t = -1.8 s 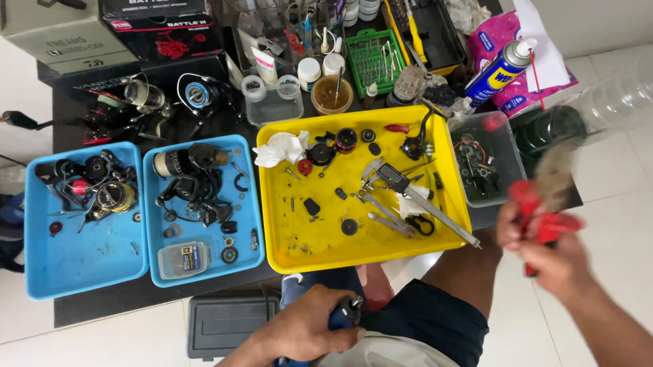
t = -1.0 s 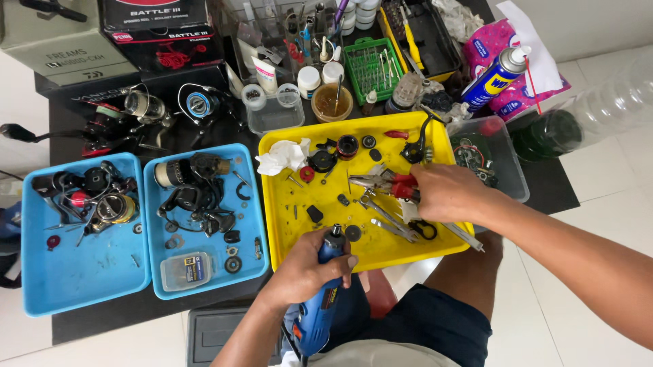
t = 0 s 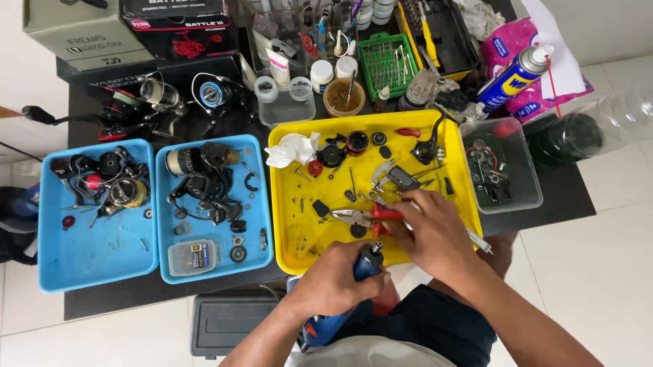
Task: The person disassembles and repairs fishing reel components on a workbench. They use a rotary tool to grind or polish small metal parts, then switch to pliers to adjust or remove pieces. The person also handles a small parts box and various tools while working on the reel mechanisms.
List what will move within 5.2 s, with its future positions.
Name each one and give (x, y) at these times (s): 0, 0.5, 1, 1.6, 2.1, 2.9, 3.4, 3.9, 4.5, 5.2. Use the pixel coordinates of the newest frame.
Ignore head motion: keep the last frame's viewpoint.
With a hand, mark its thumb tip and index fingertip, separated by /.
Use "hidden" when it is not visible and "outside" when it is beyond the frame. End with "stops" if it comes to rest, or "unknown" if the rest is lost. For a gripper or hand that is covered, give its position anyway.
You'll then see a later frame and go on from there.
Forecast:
blue rotary tool: (339, 303) (341, 300) (335, 295) (332, 286) (328, 286) (304, 297) (292, 292) (302, 292) (314, 291) (333, 309)
small metal collet nut: (375, 248) (384, 249) (381, 240) (375, 230) (370, 226) hidden hidden hidden hidden (348, 195)
small brass collet: hidden hidden hidden hidden hidden (365, 167) (351, 194) (331, 237) (346, 240) (340, 258)
left hand: (382, 279)/(380, 274) (385, 279)/(384, 270) (382, 272)/(378, 261) (379, 262)/(372, 258) (376, 259)/(370, 258) (344, 272)/(329, 272) (332, 265)/(314, 267) (342, 267)/(332, 263) (351, 266)/(357, 253) (366, 291)/(357, 287)
right hand: (390, 225)/(395, 201) (382, 259)/(386, 246) (392, 246)/(376, 236) (390, 237)/(369, 224) (369, 228)/(373, 232) (365, 170)/(363, 163) (302, 192)/(303, 181) (334, 238)/(333, 232) (355, 248)/(346, 238) (352, 203)/(348, 194)

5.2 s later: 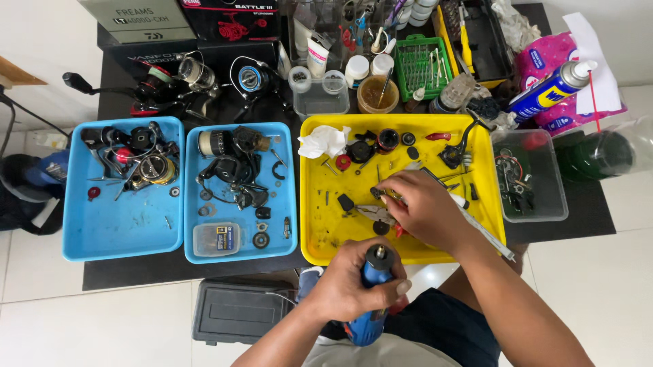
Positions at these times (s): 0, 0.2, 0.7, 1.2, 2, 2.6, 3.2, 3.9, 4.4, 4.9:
blue rotary tool: (371, 301) (364, 305) (357, 310) (377, 317) (387, 320) (390, 316) (392, 310) (397, 304) (384, 278) (378, 275)
small metal collet nut: (381, 192) (401, 196) (386, 188) (402, 249) (419, 267) (422, 260) (423, 256) (434, 249) (418, 217) (410, 216)
small brass collet: (381, 251) (367, 252) (358, 257) (397, 265) hidden hidden hidden hidden hidden hidden
left hand: (406, 285)/(396, 281) (396, 285)/(388, 279) (383, 285)/(377, 282) (417, 297)/(407, 294) (429, 301)/(420, 298) (435, 295)/(424, 295) (440, 291)/(429, 289) (449, 285)/(437, 287) (422, 260)/(425, 255) (419, 245)/(420, 246)
right hand: (385, 200)/(381, 190) (404, 201)/(399, 194) (386, 186)/(391, 180) (409, 251)/(395, 241) (420, 274)/(418, 260) (419, 271)/(437, 263) (423, 264)/(435, 257) (432, 252)/(457, 251) (410, 222)/(412, 216) (393, 207)/(416, 216)

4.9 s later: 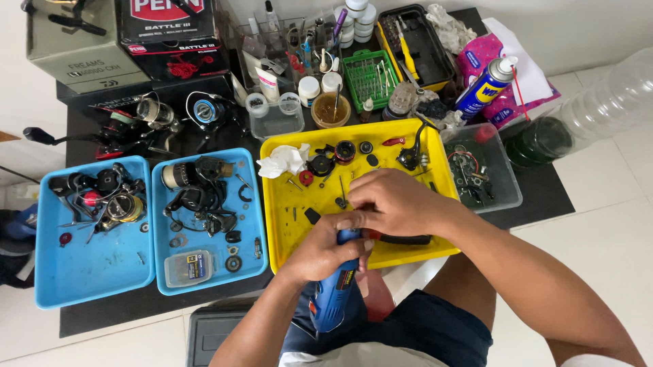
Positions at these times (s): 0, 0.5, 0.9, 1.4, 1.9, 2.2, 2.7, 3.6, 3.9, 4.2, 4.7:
blue rotary tool: (338, 280) (335, 280) (336, 288) (325, 319) (316, 289) (302, 258) (312, 218) (307, 215) stops
small clear plastic parts box: (189, 268) (189, 268) (189, 268) (189, 268) (189, 268) (189, 268) (189, 268) (191, 268) (195, 271) (204, 259) (369, 211)
small metal collet nut: (357, 219) (354, 219) (356, 233) (359, 267) (350, 223) hidden hidden hidden hidden hidden hidden
left hand: (372, 246)/(373, 247) (369, 253)/(366, 255) (372, 264)/(370, 265) (367, 290)/(359, 290) (358, 248)/(353, 254) (333, 207)/(328, 220) (334, 159)/(310, 158) (191, 289)/(191, 251) (193, 291)/(196, 256) (211, 278)/(207, 238) (333, 179)/(360, 175)
right hand: (338, 213)/(364, 218) (350, 207)/(349, 215) (352, 226)/(349, 222) (356, 261)/(364, 269) (349, 214)/(351, 225) (334, 207)/(332, 206) (303, 214)/(327, 184) (285, 221)/(319, 182) (301, 222)/(329, 184) (313, 231)/(322, 192) (373, 234)/(374, 197)

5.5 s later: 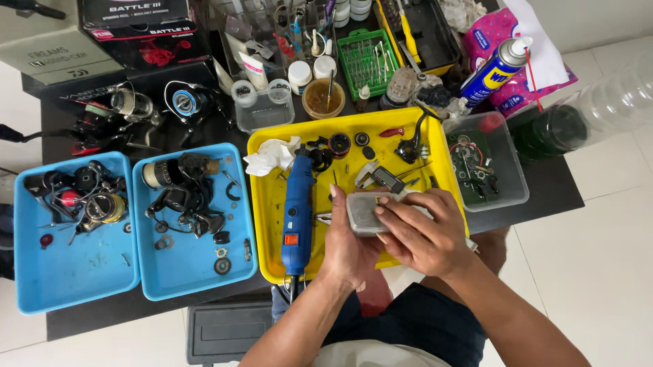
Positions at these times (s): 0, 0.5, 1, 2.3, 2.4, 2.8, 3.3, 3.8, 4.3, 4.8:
small clear plastic parts box: (374, 213) (383, 237) (379, 234) (378, 233) (377, 231) stops
left hand: (331, 190)/(382, 191) (347, 203)/(403, 205) (342, 210)/(392, 200) (344, 206)/(391, 201) (343, 203)/(385, 199) (338, 202)/(387, 197) (341, 203)/(391, 195) (338, 202)/(388, 200) (345, 203)/(392, 201) (348, 203)/(386, 195)
right hand: (379, 239)/(375, 214) (398, 185)/(386, 169) (404, 216)/(424, 173) (381, 250)/(364, 233) (383, 246)/(364, 228) (386, 245)/(367, 225) (379, 249)/(366, 232) (386, 252)/(373, 235) (376, 246)/(365, 230) (373, 238)/(367, 230)

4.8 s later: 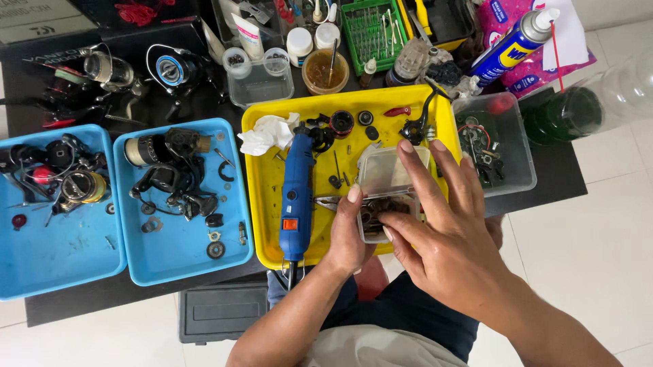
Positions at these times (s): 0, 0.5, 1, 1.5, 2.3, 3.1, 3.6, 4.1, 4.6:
small clear plastic parts box: (390, 214) (389, 212) (392, 220) (395, 225) (395, 231) (399, 232) (398, 232) (391, 225) (380, 218)
thin metal rotary bit: hidden hidden hidden (405, 228) (441, 234) hidden hidden hidden hidden
left hand: (357, 188)/(397, 179) (356, 185)/(399, 184) (372, 194)/(401, 207) (364, 191)/(410, 204) (356, 198)/(413, 200) (359, 209)/(415, 204) (363, 209)/(408, 205) (357, 199)/(411, 199) (341, 195)/(391, 188)
right hand: (387, 227)/(379, 218) (393, 227)/(387, 228) (399, 236)/(408, 241) (410, 230)/(407, 223) (446, 233)/(442, 227) (409, 267)/(411, 261) (402, 271)/(406, 267) (405, 264)/(408, 264) (414, 250)/(418, 242)

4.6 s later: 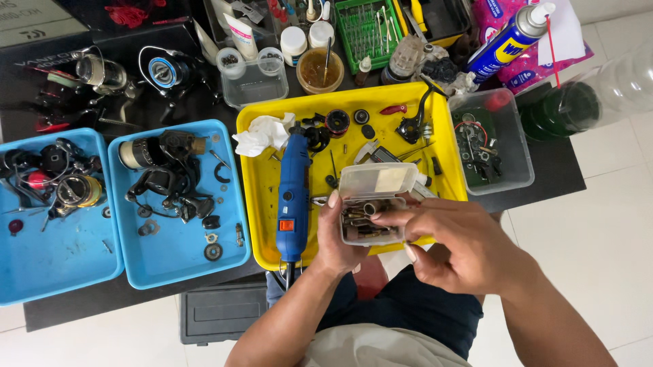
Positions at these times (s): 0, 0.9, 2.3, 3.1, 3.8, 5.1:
small clear plastic parts box: (373, 217) (368, 222) (371, 226) (361, 227) (272, 238) (166, 249)
thin metal rotary bit: hidden hidden hidden (443, 229) (339, 208) hidden
left hand: (334, 195)/(384, 187) (324, 196)/(379, 189) (333, 212)/(378, 191) (317, 216)/(389, 193) (237, 223)/(260, 210) (132, 236)/(154, 241)
right hand: (405, 250)/(410, 241) (399, 255)/(402, 245) (416, 260)/(416, 249) (437, 236)/(436, 223) (328, 211)/(335, 205) (170, 258)/(163, 253)

